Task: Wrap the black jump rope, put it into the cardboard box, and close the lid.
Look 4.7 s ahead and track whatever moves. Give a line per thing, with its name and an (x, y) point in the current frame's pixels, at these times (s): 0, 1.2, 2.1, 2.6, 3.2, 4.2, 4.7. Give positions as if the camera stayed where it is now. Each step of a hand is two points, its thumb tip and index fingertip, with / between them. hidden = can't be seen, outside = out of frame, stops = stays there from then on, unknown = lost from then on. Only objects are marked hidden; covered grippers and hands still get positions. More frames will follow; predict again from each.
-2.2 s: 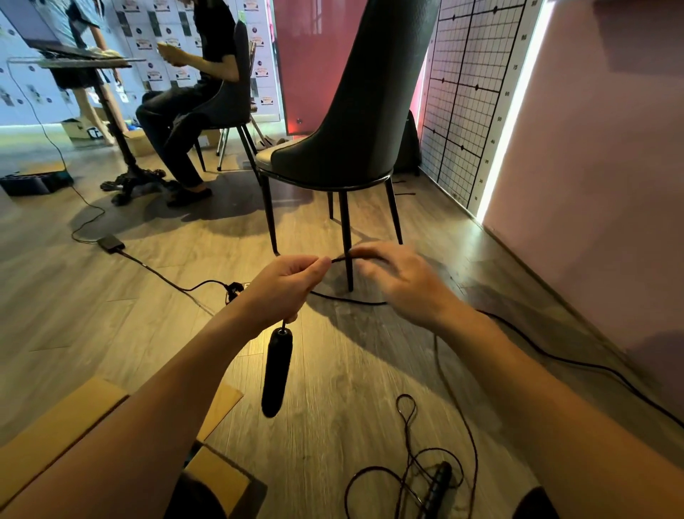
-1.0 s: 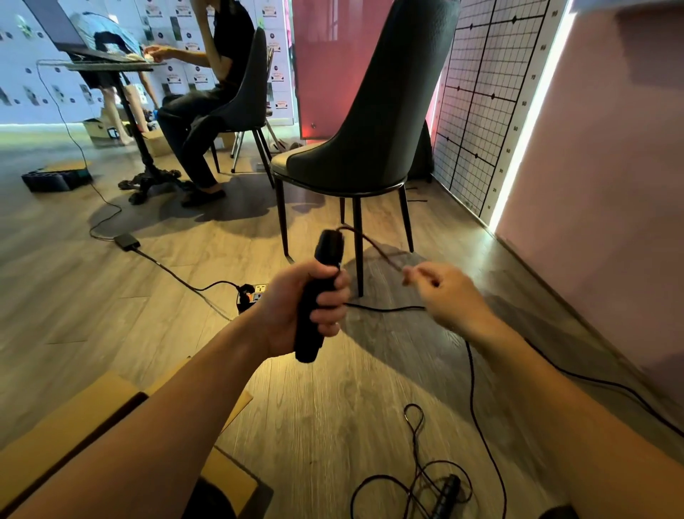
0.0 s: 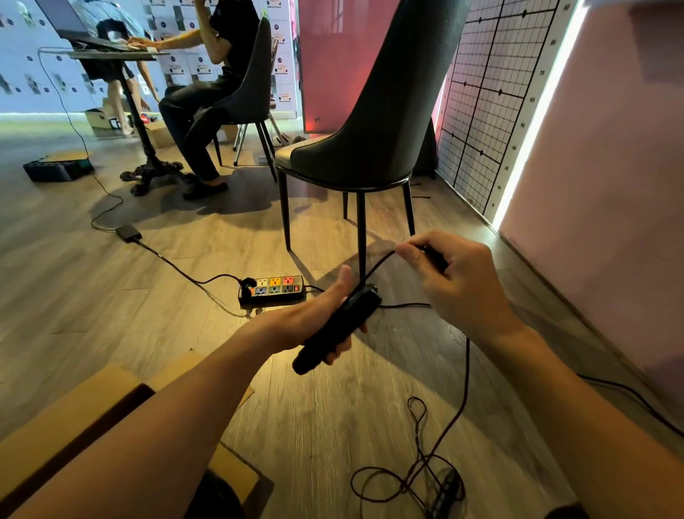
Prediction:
black jump rope: (340, 326) (334, 282) (321, 243) (307, 281) (352, 287) (347, 337) (323, 266)
left hand: (353, 271)/(362, 337) (337, 260)/(348, 286) (301, 229)/(325, 220) (309, 266)/(324, 281) (345, 252)/(381, 261) (367, 283)/(368, 347) (315, 233)/(347, 241)
right hand: (402, 248)/(402, 249) (361, 294)/(359, 293) (366, 303)/(369, 331) (384, 283)/(377, 288) (383, 285)/(391, 320) (379, 287)/(381, 287) (389, 279)/(379, 269)

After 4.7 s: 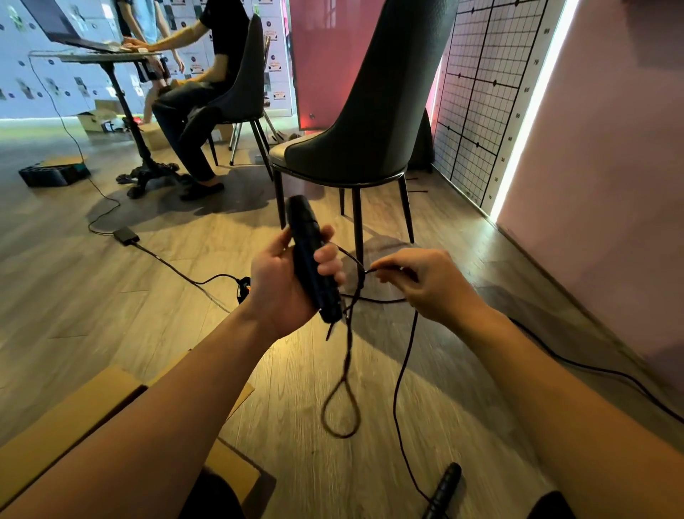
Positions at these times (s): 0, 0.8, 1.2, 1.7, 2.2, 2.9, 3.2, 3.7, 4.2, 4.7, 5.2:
black jump rope: (315, 262) (265, 234) (305, 299) (326, 327) (335, 324) (325, 337) (322, 279) (244, 231) (324, 260) (354, 319) (333, 276)
left hand: (305, 229)/(337, 236) (237, 218)/(259, 213) (312, 278)/(312, 301) (347, 346)/(331, 347) (369, 304)/(346, 329) (363, 305)/(334, 350) (323, 224)/(340, 271) (219, 214)/(247, 209) (343, 260)/(336, 279) (378, 273)/(370, 333) (335, 262)/(324, 282)
right hand: (382, 273)/(372, 264) (395, 312)/(385, 319) (452, 261)/(443, 265) (525, 260)/(517, 253) (415, 301)/(403, 295) (483, 255)/(478, 262) (472, 264)/(464, 272) (403, 291)/(407, 303) (385, 301)/(389, 286) (409, 272)/(412, 273) (437, 251)/(444, 274)

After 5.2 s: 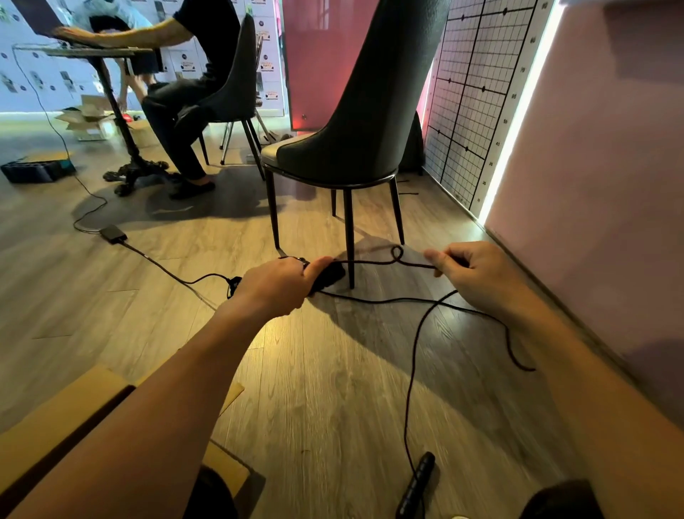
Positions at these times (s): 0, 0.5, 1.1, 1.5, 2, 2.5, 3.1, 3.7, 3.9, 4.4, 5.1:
black jump rope: (324, 275) (320, 279) (303, 328) (285, 228) (274, 222) (325, 284) (293, 272) (284, 268) (275, 264) (270, 265) (305, 285)
left hand: (326, 261)/(315, 282) (320, 260)/(303, 298) (326, 270)/(317, 328) (252, 207)/(289, 204) (266, 207)/(287, 209) (348, 300)/(335, 308) (317, 276)/(305, 289) (301, 278)/(292, 286) (292, 273)/(286, 281) (286, 273)/(281, 280) (334, 276)/(326, 279)
right hand: (425, 251)/(431, 274) (429, 255)/(437, 280) (447, 256)/(454, 258) (401, 296)/(395, 299) (363, 294)/(356, 305) (409, 265)/(400, 265) (414, 271)/(416, 273) (426, 267)/(427, 277) (452, 243)/(464, 279) (461, 240)/(464, 272) (365, 297)/(362, 269)

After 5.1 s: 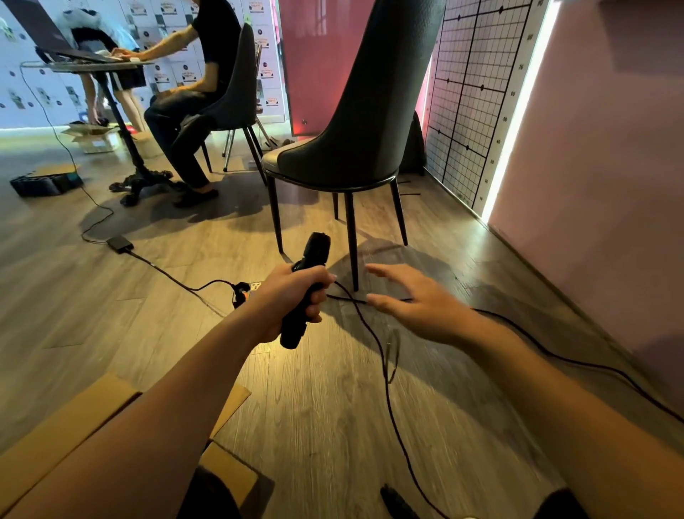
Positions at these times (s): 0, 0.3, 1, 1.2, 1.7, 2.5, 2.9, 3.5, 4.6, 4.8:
black jump rope: (306, 289) (305, 292) (333, 297) (314, 256) (305, 280) (309, 232) (241, 233) (341, 339) (305, 273) (337, 314)
left hand: (335, 279)/(327, 283) (333, 257)/(327, 282) (320, 258)/(363, 279) (291, 237)/(325, 233) (308, 267)/(316, 281) (288, 216)/(326, 202) (248, 229)/(258, 225) (351, 282)/(365, 347) (293, 235)/(328, 276) (337, 261)/(358, 323)
right hand: (366, 299)/(362, 271) (357, 285)/(348, 292) (360, 293)/(365, 318) (352, 306)/(361, 336) (369, 283)/(370, 299) (371, 304)/(387, 328) (374, 315)/(363, 322) (387, 273)/(377, 283) (361, 300)/(386, 318) (369, 296)/(393, 300)

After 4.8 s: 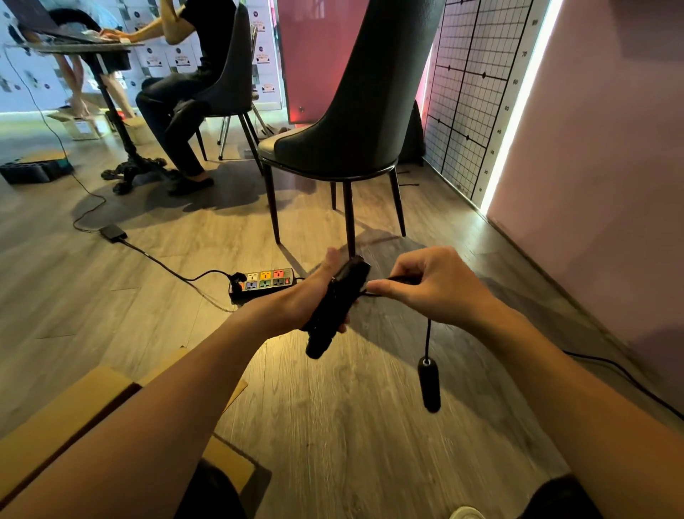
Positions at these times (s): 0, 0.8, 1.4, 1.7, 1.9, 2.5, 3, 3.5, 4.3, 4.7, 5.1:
black jump rope: (337, 305) (320, 266) (279, 232) (327, 269) (351, 273) (352, 307) (339, 311) (335, 305) (259, 277) (207, 307) (123, 377)
left hand: (338, 250)/(358, 314) (287, 211)/(346, 244) (256, 210)/(285, 215) (315, 235)/(330, 266) (328, 230)/(355, 267) (367, 291)/(372, 299) (338, 301)/(347, 309) (337, 304)/(331, 298) (235, 256)/(261, 263) (183, 290)/(212, 301) (94, 375)/(111, 365)
right hand: (370, 287)/(395, 292) (359, 300)/(363, 326) (363, 333)/(353, 311) (369, 295)/(369, 271) (360, 263)/(366, 248) (341, 260)/(346, 260) (328, 269)/(331, 260) (335, 259)/(342, 263) (283, 219)/(271, 240) (209, 264)/(197, 275) (109, 358)/(102, 349)

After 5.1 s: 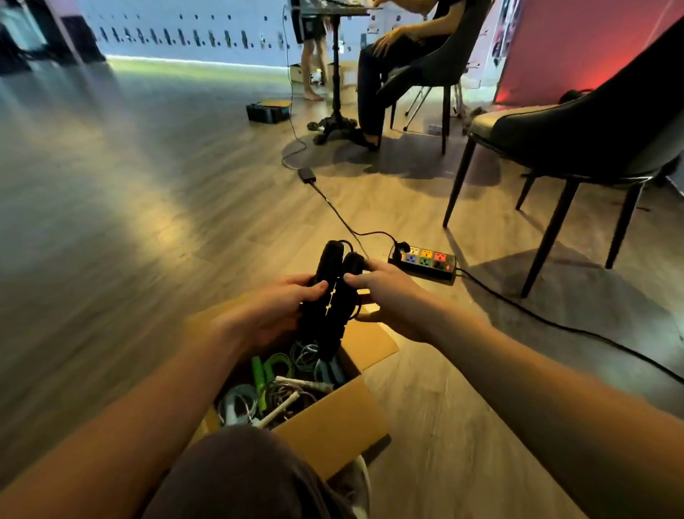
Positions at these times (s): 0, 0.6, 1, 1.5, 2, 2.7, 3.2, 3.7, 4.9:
black jump rope: (333, 297) (304, 368) (377, 344) (428, 342) (380, 360) (381, 356) (398, 341) (398, 341) hidden
cardboard box: (289, 385) (289, 385) (289, 385) (289, 385) (289, 385) (289, 385) (429, 350) (439, 341) (439, 344)
left hand: (327, 287)/(336, 285) (299, 360)/(293, 351) (370, 335)/(365, 327) (422, 327)/(417, 326) (382, 346)/(370, 343) (373, 347)/(370, 328) (373, 328)/(380, 313) (350, 316)/(331, 316) (367, 377)/(390, 353)
right hand: (347, 279)/(339, 269) (308, 352)/(305, 348) (384, 335)/(380, 331) (432, 327)/(428, 322) (388, 338)/(394, 334) (401, 345)/(406, 332) (460, 359)/(461, 352) (511, 344)/(531, 332) (506, 380)/(479, 369)

